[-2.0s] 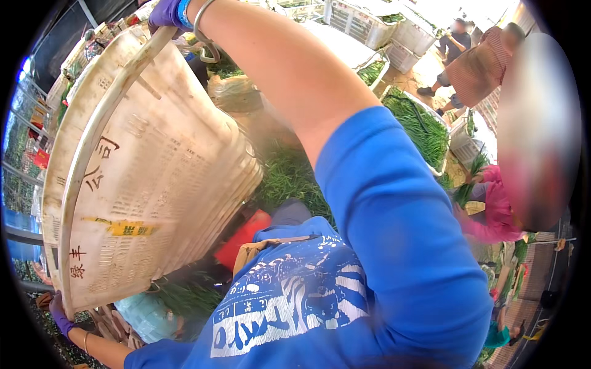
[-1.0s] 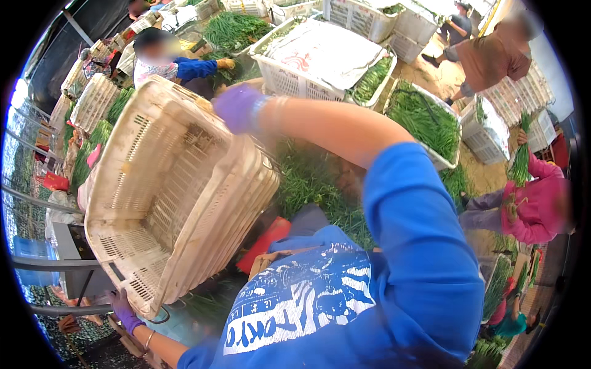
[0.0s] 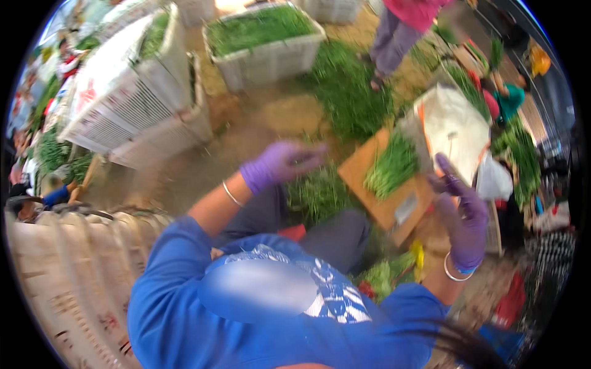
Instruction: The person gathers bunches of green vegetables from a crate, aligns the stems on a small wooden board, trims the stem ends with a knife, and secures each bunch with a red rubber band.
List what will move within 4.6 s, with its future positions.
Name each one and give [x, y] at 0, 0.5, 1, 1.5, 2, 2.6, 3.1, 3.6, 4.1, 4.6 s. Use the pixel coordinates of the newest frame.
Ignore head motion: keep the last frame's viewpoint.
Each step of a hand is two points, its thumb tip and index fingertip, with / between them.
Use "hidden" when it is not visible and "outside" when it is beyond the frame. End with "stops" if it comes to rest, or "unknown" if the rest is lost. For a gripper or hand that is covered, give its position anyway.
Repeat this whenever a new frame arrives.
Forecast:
white crate full of loose chives: [263, 44] [263, 44] [263, 44] [263, 44] [258, 42] [258, 45] [259, 55] [257, 59] [265, 55] [267, 74]
right hand: [444, 198]/[447, 167] [445, 280]/[480, 237] [395, 230]/[426, 199] [419, 184]/[437, 164] [359, 225]/[362, 226] [359, 238]/[362, 238] [362, 227]/[367, 226] [364, 244]/[369, 244] [337, 231]/[339, 228] [328, 212]/[331, 205]

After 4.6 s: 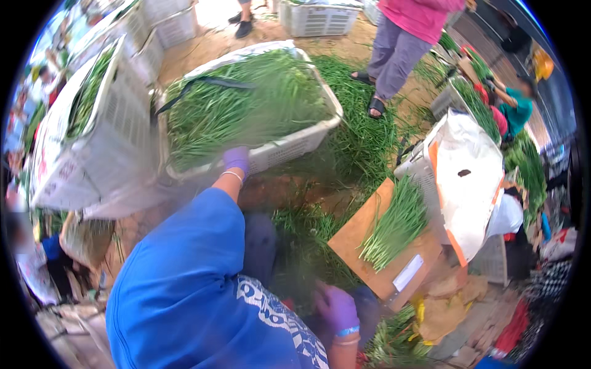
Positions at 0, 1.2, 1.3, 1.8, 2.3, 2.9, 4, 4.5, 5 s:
white crate full of loose chives: [248, 109] [257, 144] stops
bunch of green chives: hidden [243, 174] [246, 173] [256, 175] [249, 169] [259, 175] [285, 176] [408, 264] [372, 268]
left hand: [245, 158]/[245, 156] [203, 205]/[209, 163] [205, 209]/[211, 169] [221, 201]/[225, 177] [230, 209]/[239, 190] [225, 208]/[229, 172] [243, 219]/[251, 190] [274, 312]/[295, 266] [341, 296]/[359, 272]
right hand: [317, 296]/[322, 284] [327, 322]/[330, 311] [329, 325]/[331, 315] [309, 311]/[309, 300] [293, 304]/[295, 293] [305, 312]/[307, 299] [279, 210]/[256, 188] [398, 274]/[386, 251] [323, 292]/[340, 275]

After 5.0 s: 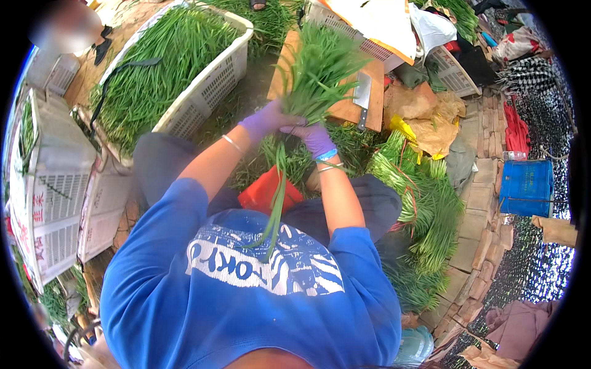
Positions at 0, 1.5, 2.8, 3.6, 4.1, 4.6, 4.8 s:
bunch of green chives: [312, 81] [319, 159] [353, 163] [328, 128] [320, 127] [309, 110] [316, 117]
left hand: [305, 124]/[308, 97] [255, 117]/[289, 123] [302, 160]/[308, 131] [255, 97]/[272, 96] [284, 132]/[284, 131] [260, 119]/[261, 114] [240, 110]/[247, 98]
right hand: [284, 127]/[290, 106] [386, 146]/[376, 132] [415, 172]/[421, 160] [394, 128]/[387, 124] [379, 119]/[374, 122] [368, 107]/[363, 109] [383, 113]/[379, 102]

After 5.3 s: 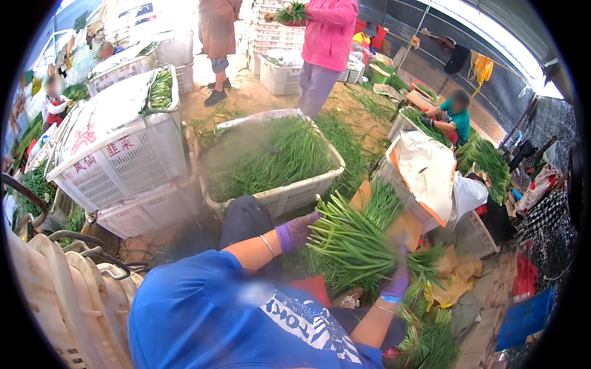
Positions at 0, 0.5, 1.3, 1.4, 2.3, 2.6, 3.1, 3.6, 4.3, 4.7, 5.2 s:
bunch of green chives: [362, 247] [373, 256] [367, 266] [367, 265] [383, 304] [391, 308] [393, 310] [389, 304] [383, 315] [379, 315] [409, 316]
few stray chive leaves: hidden hidden hidden hidden [321, 228] [315, 219] [309, 222] [283, 226] [300, 261] [307, 256] hidden
left hand: [322, 214]/[336, 220] [334, 233]/[342, 221] [330, 249]/[340, 248] [332, 247]/[341, 246] [331, 251]/[340, 248] [335, 250]/[351, 247] [331, 263]/[337, 255] [335, 233]/[343, 241] [341, 302]/[343, 301] [340, 290]/[342, 295] [303, 261]/[306, 245]
right hand: [403, 250]/[401, 245] [411, 265]/[411, 261] [409, 271]/[409, 268] [409, 271]/[409, 268] [421, 320]/[424, 320] [431, 324]/[429, 332] [427, 335]/[428, 334] [427, 331]/[424, 331] [412, 330]/[414, 325] [410, 325]/[413, 324] [451, 322]/[452, 322]

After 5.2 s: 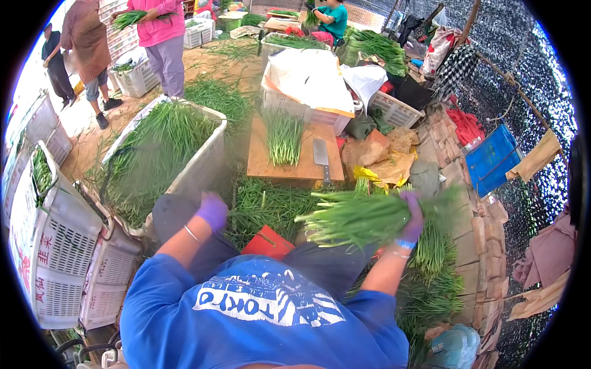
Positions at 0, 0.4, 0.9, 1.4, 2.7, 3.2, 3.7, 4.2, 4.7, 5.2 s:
bunch of green chives: [369, 218] [315, 159] [339, 130] [310, 113] [313, 119] [303, 129] [306, 132] [282, 151] [316, 194] [309, 212]
left hand: [241, 230]/[235, 214] [316, 148]/[335, 136] [288, 171]/[293, 174] [319, 131]/[289, 109] [294, 164]/[294, 147] [275, 167]/[275, 160] [285, 163]/[284, 155] [274, 183]/[271, 166] [290, 205]/[292, 201] [267, 230]/[273, 224]
right hand: [416, 202]/[416, 201] [338, 96]/[339, 96] [370, 88]/[371, 88] [310, 87]/[320, 93] [344, 78]/[341, 81] [335, 94]/[336, 100] [332, 103]/[324, 104] [304, 118]/[304, 119] [333, 156]/[329, 155] [345, 190]/[340, 189]

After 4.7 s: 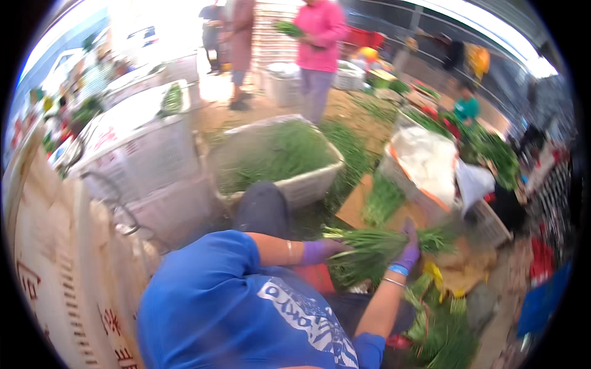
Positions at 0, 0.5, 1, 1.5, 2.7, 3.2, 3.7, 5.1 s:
bunch of green chives: [377, 251] [363, 262] [372, 261] [377, 264] [368, 258] [388, 272] [399, 275] [399, 248]
left hand: [350, 249]/[354, 247] [320, 258]/[327, 257] [354, 228]/[372, 243] [344, 257]/[354, 253] [356, 266]/[365, 264] [316, 253]/[313, 247] [320, 266]/[322, 260] [316, 249]/[326, 231]
right hand: [407, 225]/[405, 223] [403, 259]/[399, 256] [423, 267]/[422, 259] [420, 271]/[418, 266] [412, 267]/[409, 264] [428, 282]/[426, 278] [438, 290]/[437, 285] [444, 252]/[440, 250]

